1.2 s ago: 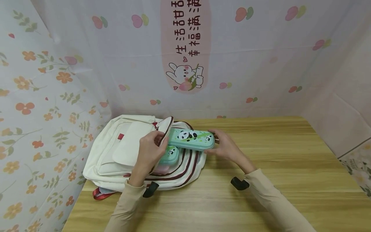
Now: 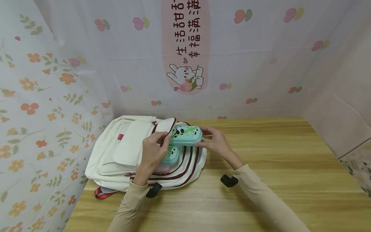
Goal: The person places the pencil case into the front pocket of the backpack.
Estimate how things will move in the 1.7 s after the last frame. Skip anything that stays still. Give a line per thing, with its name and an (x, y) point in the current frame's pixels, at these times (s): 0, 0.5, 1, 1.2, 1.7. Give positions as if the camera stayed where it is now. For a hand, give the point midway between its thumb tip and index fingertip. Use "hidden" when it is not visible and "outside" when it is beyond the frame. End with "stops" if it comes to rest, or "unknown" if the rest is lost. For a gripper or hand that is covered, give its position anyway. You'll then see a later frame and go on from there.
right hand: (199, 137) (196, 137) (191, 139) (188, 139) (186, 138)

